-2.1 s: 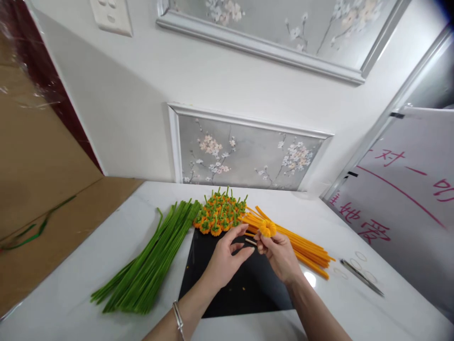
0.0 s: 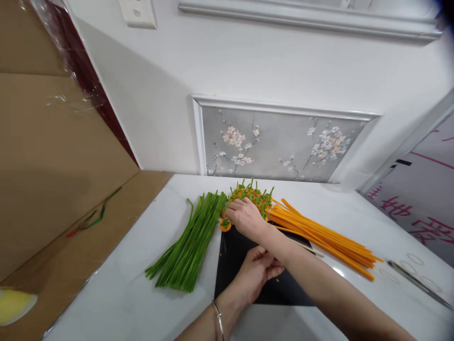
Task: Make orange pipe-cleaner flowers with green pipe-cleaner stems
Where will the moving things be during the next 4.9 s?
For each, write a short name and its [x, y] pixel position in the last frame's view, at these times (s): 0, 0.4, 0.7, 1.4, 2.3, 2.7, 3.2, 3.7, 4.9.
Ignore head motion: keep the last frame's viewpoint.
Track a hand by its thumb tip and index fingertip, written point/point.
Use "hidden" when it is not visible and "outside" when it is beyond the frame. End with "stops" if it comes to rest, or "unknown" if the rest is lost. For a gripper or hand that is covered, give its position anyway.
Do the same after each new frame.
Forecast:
orange pipe cleaner: hidden hidden hidden hidden hidden hidden [272, 222] [292, 285] [258, 319]
orange pipe cleaner: hidden hidden hidden hidden hidden hidden [334, 269] [283, 238] [364, 321]
left hand: [280, 251]/[282, 255] [279, 251]/[281, 253] [274, 245]/[277, 252] [274, 241]/[275, 249] [281, 247]/[280, 251] [280, 247]/[280, 251] [268, 234]/[265, 227] [269, 238]/[269, 243] [282, 245]/[279, 251]
right hand: [226, 216]/[229, 218] [225, 217]/[227, 217] [235, 215]/[229, 208] [282, 241]/[274, 239] [289, 219]/[286, 221] [293, 219]/[288, 220] [290, 231]/[281, 229] [289, 243]/[281, 243] [279, 245]/[276, 240]

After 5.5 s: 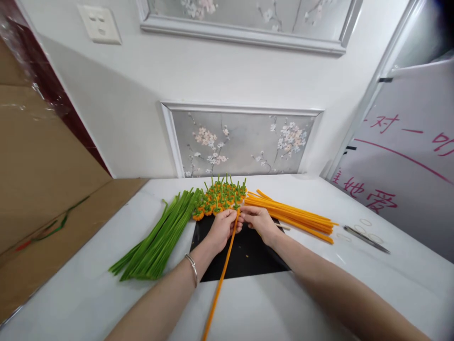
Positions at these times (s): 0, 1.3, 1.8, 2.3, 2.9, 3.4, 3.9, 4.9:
orange pipe cleaner: [223, 273] [214, 266] [215, 262] [216, 265] [216, 266] [217, 264] [212, 263] [212, 264]
orange pipe cleaner: [243, 210] [236, 218] [240, 214] [243, 215] [249, 221] [247, 217] stops
left hand: [241, 210]/[240, 216] [238, 210]/[237, 219] [243, 214]/[241, 219] [242, 218]/[245, 225] [242, 220]/[247, 223] [246, 219]/[247, 225] [244, 223]/[244, 227] [244, 223]/[245, 225]
right hand: [240, 214]/[238, 210] [247, 216]/[235, 216] [250, 213]/[239, 215] [245, 209]/[243, 213] [244, 212]/[245, 220] [248, 213]/[247, 220] [248, 216]/[243, 220] [251, 216]/[244, 219]

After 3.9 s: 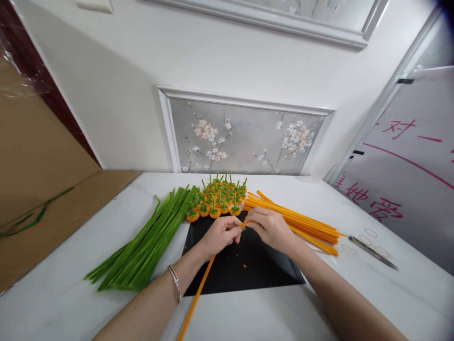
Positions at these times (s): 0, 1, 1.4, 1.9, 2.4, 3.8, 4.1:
orange pipe cleaner: [206, 275] [206, 276] [242, 221] [243, 222] [203, 274] [242, 226] [244, 225]
orange pipe cleaner: [245, 224] [246, 225] [246, 221] [246, 222] [246, 224] [246, 225] [307, 244]
right hand: [249, 222]/[243, 226] [252, 222]/[243, 225] [250, 220]/[246, 224] [249, 220]/[245, 224] [252, 221]/[243, 225] [248, 224]/[245, 228] [249, 224]/[250, 234]

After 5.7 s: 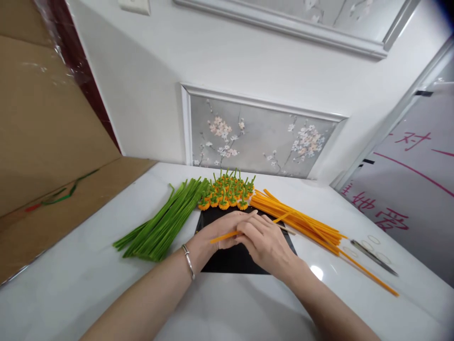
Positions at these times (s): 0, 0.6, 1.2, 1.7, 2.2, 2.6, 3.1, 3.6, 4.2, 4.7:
thin wooden stick: [278, 225] [271, 217] [267, 222] [263, 227] [263, 237] [270, 245] [261, 208] [258, 217] [264, 237] [287, 236]
orange pipe cleaner: [238, 233] [282, 191] [290, 203] [254, 224] [286, 220] [288, 220] [252, 234] [253, 226] [255, 229] [263, 238]
orange pipe cleaner: [344, 254] [357, 272] [335, 245] [332, 246] [329, 246] [328, 244] [355, 248] [357, 247] [346, 244] [347, 242]
left hand: [259, 232]/[255, 230] [256, 216]/[258, 214] [264, 214]/[268, 217] [258, 224]/[248, 234] [256, 236]/[249, 243] [256, 243]/[247, 246] [246, 221]/[246, 223] [245, 225]/[242, 231] [251, 240]/[244, 246] [263, 243]/[259, 249]
right hand: [240, 232]/[238, 236] [291, 200]/[281, 194] [278, 207]/[263, 194] [259, 221]/[254, 223] [257, 228]/[250, 234] [255, 233]/[250, 236] [249, 238]/[254, 246] [260, 224]/[256, 229] [258, 225]/[252, 223] [265, 239]/[263, 244]

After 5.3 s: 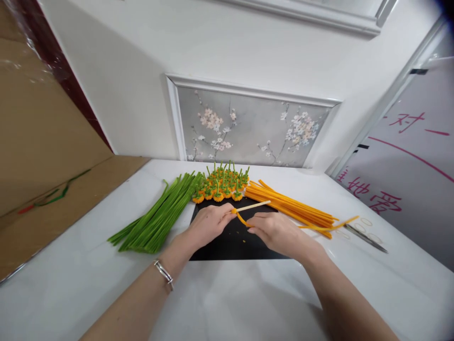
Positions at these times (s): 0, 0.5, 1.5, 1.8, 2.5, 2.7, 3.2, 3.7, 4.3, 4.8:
thin wooden stick: [251, 206] [265, 236] [259, 225] [268, 234] [254, 207] [253, 217] [268, 233] [270, 225] [252, 212] [266, 228]
orange pipe cleaner: [242, 220] [251, 221] [248, 221] [252, 223] [244, 218] [246, 218] [253, 225] [249, 221] [244, 217] [254, 221]
left hand: [234, 214]/[235, 218] [242, 227]/[241, 235] [238, 222]/[243, 224] [243, 226]/[247, 234] [231, 213]/[244, 207] [235, 218]/[246, 214] [244, 227]/[254, 230] [245, 221]/[255, 219] [234, 215]/[246, 209] [242, 225]/[254, 221]
right hand: [250, 229]/[254, 235] [255, 214]/[253, 216] [254, 214]/[250, 216] [256, 215]/[255, 218] [251, 224]/[256, 232] [253, 217]/[251, 218] [258, 216]/[254, 219] [255, 222]/[260, 233] [253, 221]/[250, 224] [260, 212]/[258, 213]

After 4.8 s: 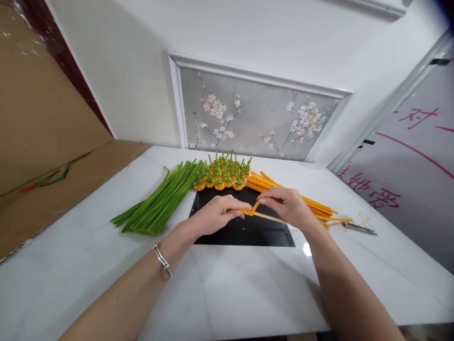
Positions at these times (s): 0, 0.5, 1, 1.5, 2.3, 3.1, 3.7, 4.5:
thin wooden stick: [265, 216] [268, 207] [254, 198] [263, 211] [262, 197] [262, 205] [260, 211] [257, 211]
orange pipe cleaner: [253, 209] [249, 205] [245, 206] [253, 205] [252, 202] [253, 203] [249, 211] [243, 211]
orange pipe cleaner: [330, 220] [328, 219] [326, 225] [331, 227] [340, 242] [340, 247] [338, 251] [317, 220]
left hand: [242, 212]/[254, 209] [242, 207]/[256, 198] [233, 200]/[246, 196] [237, 207]/[252, 205] [239, 201]/[251, 193] [239, 205]/[255, 201] [252, 221]/[251, 232] [251, 214]/[246, 221]
right hand: [260, 201]/[258, 202] [253, 209]/[257, 222] [255, 214]/[256, 223] [262, 197]/[259, 200] [255, 213]/[259, 223] [262, 196]/[260, 203] [258, 202]/[253, 208] [254, 208]/[252, 213]

